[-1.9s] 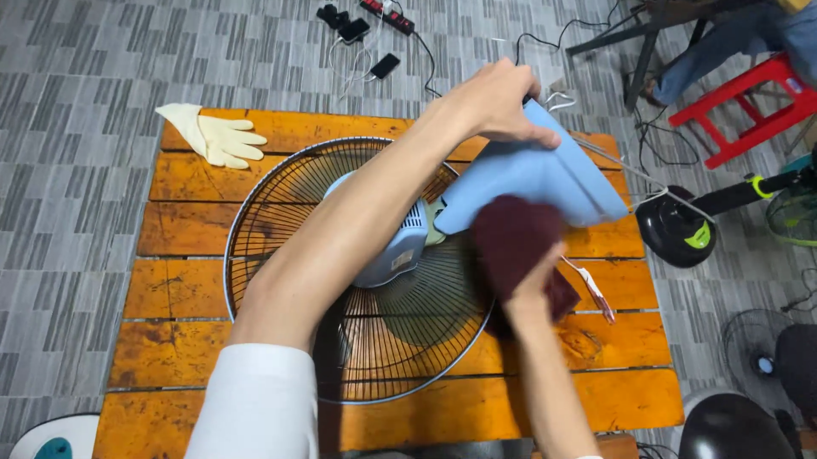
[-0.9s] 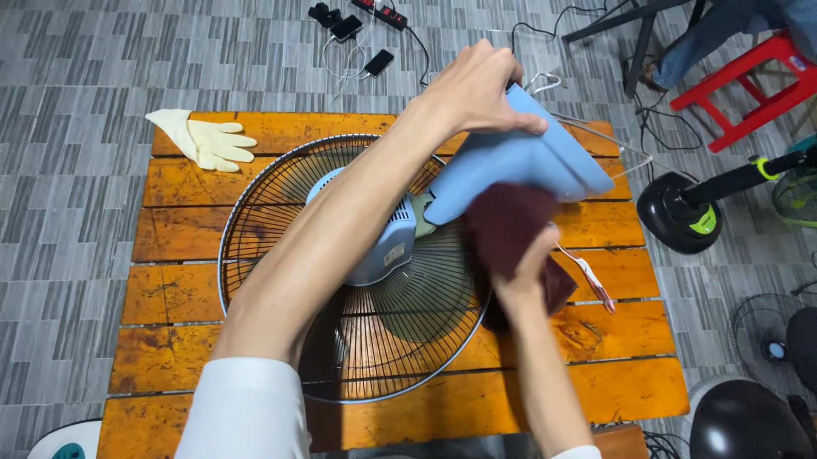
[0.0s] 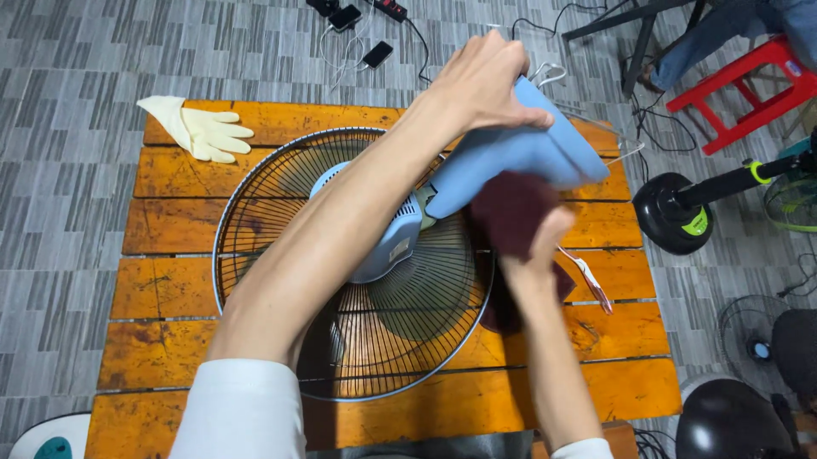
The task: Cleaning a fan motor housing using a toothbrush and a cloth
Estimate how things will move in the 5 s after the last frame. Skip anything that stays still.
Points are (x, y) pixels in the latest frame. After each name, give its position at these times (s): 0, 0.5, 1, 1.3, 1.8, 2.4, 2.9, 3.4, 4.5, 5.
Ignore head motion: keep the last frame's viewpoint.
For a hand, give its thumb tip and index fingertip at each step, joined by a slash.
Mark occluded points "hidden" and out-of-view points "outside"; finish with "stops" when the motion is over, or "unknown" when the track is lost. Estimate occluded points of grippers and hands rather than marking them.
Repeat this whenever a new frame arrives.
dark maroon cloth: (513, 229) (519, 226) (515, 222) (512, 243) (507, 253) (503, 258) (487, 239) (481, 234) (489, 214) (490, 193)
left hand: (548, 124)/(499, 96) (547, 118)/(495, 90) (544, 112)/(492, 85) (542, 108)/(487, 82) (540, 108)/(484, 82) (538, 113)/(501, 73) (542, 108)/(501, 65) (540, 108)/(502, 63) (533, 102)/(492, 64) (537, 99)/(491, 70)
right hand: (492, 198)/(481, 201) (511, 195)/(513, 202) (488, 213)/(497, 199) (469, 218)/(472, 223) (469, 225)/(488, 247) (460, 219)/(472, 229) (449, 210)/(457, 221) (471, 213)/(465, 216) (483, 201)/(485, 184) (488, 156)/(494, 164)

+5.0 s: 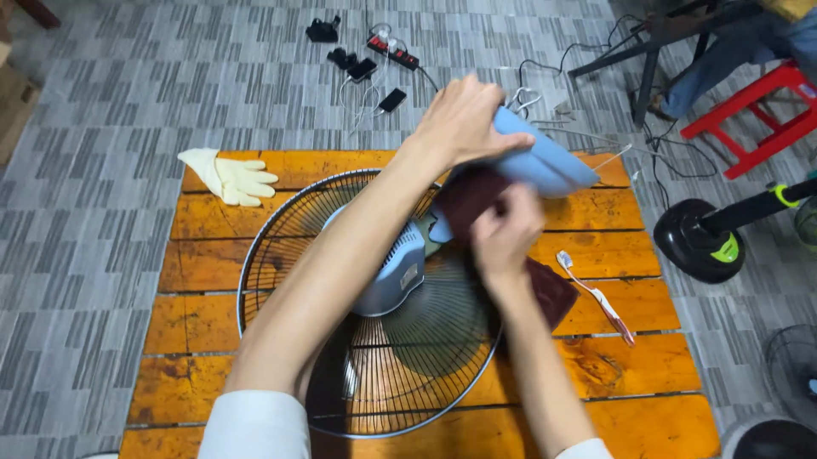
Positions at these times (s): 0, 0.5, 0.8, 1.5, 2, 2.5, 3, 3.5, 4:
light blue electric fan: (428, 240) (433, 238) (433, 242) (443, 244) (443, 244) (444, 244) (444, 247) (445, 249) (445, 256)
dark maroon cloth: (492, 229) (521, 212) (497, 214) (521, 190) (534, 221) (536, 221) (524, 217) (541, 216) (530, 214)
left hand: (531, 143)/(488, 118) (538, 128)/(512, 124) (533, 128)/(517, 122) (539, 129)/(522, 125) (539, 126)/(519, 137) (549, 111)/(506, 148) (547, 119)/(502, 154) (543, 105)/(494, 149) (544, 130)/(519, 148)
right hand: (489, 195)/(494, 202) (481, 203)/(478, 202) (498, 176)/(498, 173) (540, 181)/(541, 180) (557, 203)/(562, 203) (570, 189)/(571, 186) (563, 193)/(567, 189) (498, 171)/(514, 155) (520, 183)/(527, 186)

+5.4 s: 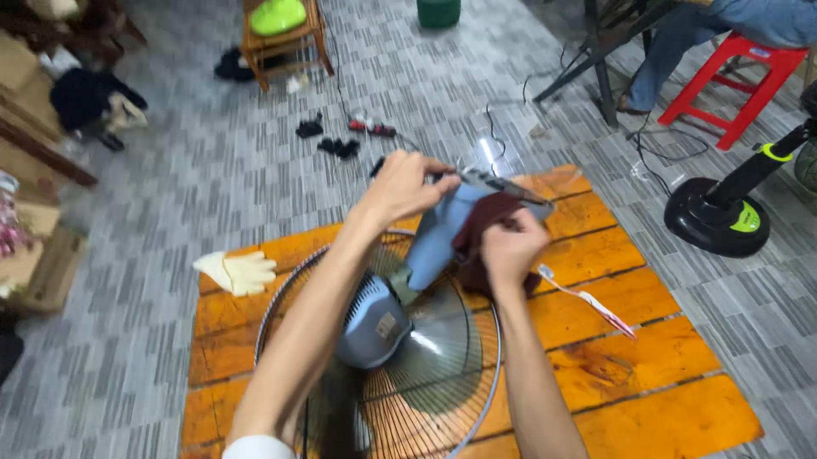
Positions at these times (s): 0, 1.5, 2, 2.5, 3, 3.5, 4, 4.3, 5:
dark maroon cloth: (485, 240) (478, 258) (472, 260) (467, 248) (474, 264) (473, 269) (471, 272) (462, 260) (481, 281)
left hand: (457, 179)/(454, 171) (455, 178)/(455, 171) (455, 179)/(454, 170) (452, 179)/(451, 169) (454, 181)/(452, 171) (454, 181)/(452, 172) (455, 182)/(454, 174) (447, 167)/(447, 177) (455, 192)/(427, 159)
right hand: (489, 209)/(487, 210) (482, 228)/(478, 229) (468, 226)/(466, 231) (473, 227)/(468, 228) (454, 236)/(452, 241) (445, 220)/(445, 225) (428, 255)/(430, 257) (442, 224)/(444, 227) (432, 292)/(430, 284)

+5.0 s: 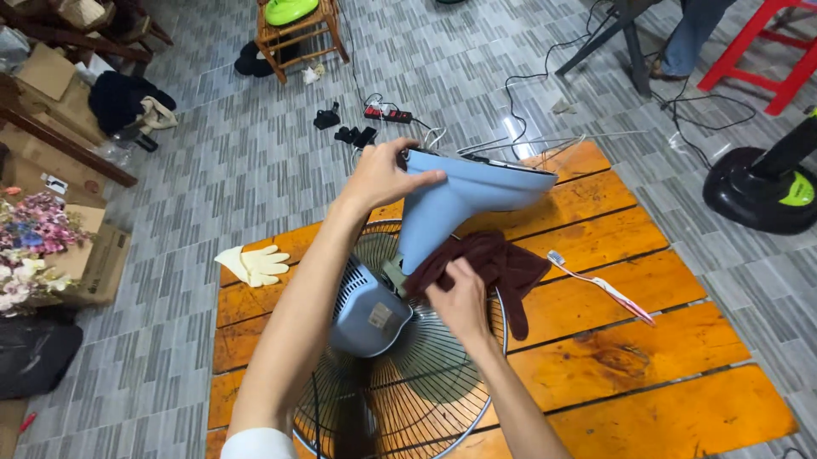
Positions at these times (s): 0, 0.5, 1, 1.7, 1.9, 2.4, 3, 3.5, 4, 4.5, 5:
dark maroon cloth: (485, 268) (488, 252) (481, 227) (480, 233) (488, 241) (487, 246) (494, 246) (504, 240) (487, 210) (506, 218) (505, 222)
left hand: (446, 178)/(419, 145) (431, 164)/(404, 142) (437, 167)/(404, 141) (448, 175)/(417, 143) (449, 175)/(420, 145) (456, 181)/(429, 147) (456, 180)/(428, 145) (457, 182)/(427, 144) (462, 183)/(433, 145) (452, 191)/(436, 141) (445, 213)/(438, 144)
right hand: (435, 280)/(433, 272) (430, 236)/(440, 218) (470, 196)/(470, 211) (480, 207)/(483, 220) (494, 204)/(497, 211) (496, 212)/(497, 216) (496, 211)/(497, 218) (504, 201)/(505, 203) (468, 179)/(470, 180) (470, 179)/(471, 182) (476, 214)/(488, 206)

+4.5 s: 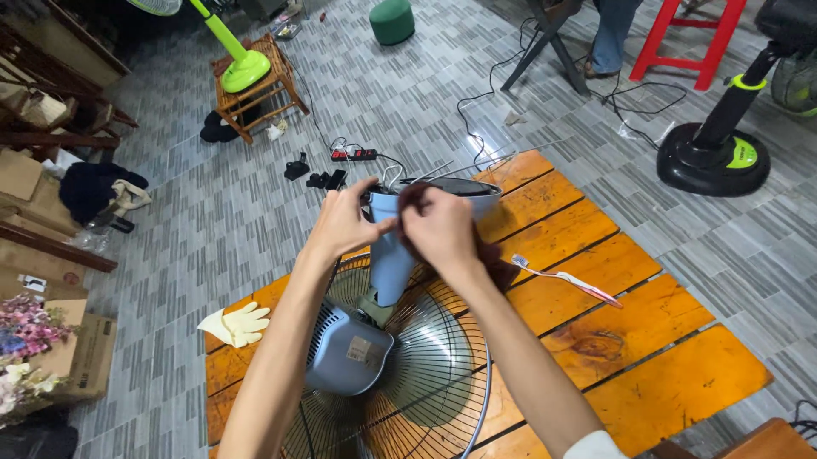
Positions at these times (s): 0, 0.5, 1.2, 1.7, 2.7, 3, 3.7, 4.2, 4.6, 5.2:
dark maroon cloth: (453, 236) (454, 240) (501, 226) (450, 255) (450, 240) (447, 244) (444, 250) (451, 251) (455, 228) (446, 293)
left hand: (397, 221)/(376, 178) (396, 242)/(379, 181) (389, 251)/(376, 183) (392, 247)/(382, 182) (390, 250)/(376, 183) (388, 254)/(376, 186) (387, 252)/(373, 185) (383, 253)/(369, 186) (384, 252)/(370, 183) (377, 241)/(372, 175)
right hand: (412, 207)/(415, 209) (427, 237)/(435, 227) (501, 214)/(539, 199) (390, 252)/(405, 242) (427, 222)/(427, 221) (434, 233)/(430, 222) (418, 226)/(420, 219) (434, 223)/(433, 217) (428, 211)/(435, 205) (420, 315)/(407, 296)

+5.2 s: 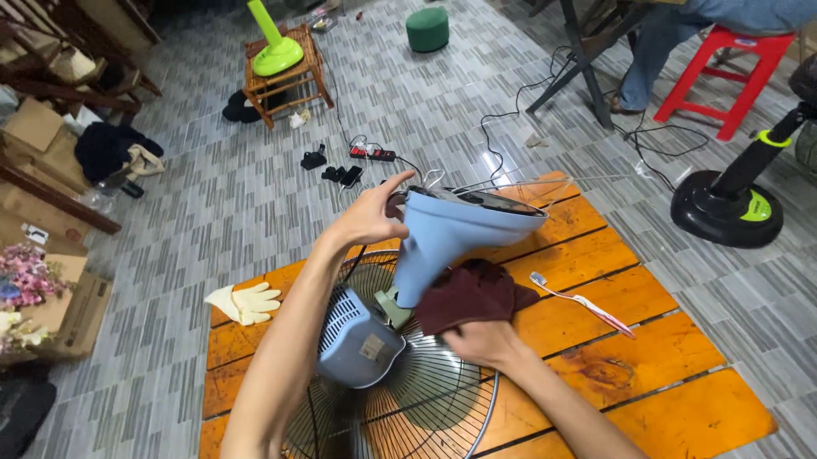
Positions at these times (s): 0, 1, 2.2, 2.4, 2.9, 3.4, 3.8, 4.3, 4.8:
light blue electric fan: (393, 307) (389, 301) (402, 300) (405, 304) (416, 309) (423, 311) (427, 310) stops
dark maroon cloth: (472, 297) hidden (681, 416) (596, 406) (558, 339) (560, 334) (593, 349) (575, 339) (579, 348)
left hand: (412, 236)/(415, 171) (409, 203)/(394, 167) (420, 203)/(388, 209) (439, 204)/(407, 218) (473, 247)/(445, 224) (471, 242)/(445, 224) (478, 243)/(449, 224) (477, 243)/(446, 223) (482, 248)/(452, 227)
right hand: (444, 314)/(433, 294) outside outside/(672, 449) (635, 392)/(629, 369) (560, 251)/(571, 246) (555, 255)/(566, 250) (523, 238)/(529, 234) (545, 235)/(548, 234) (546, 238)/(549, 238)

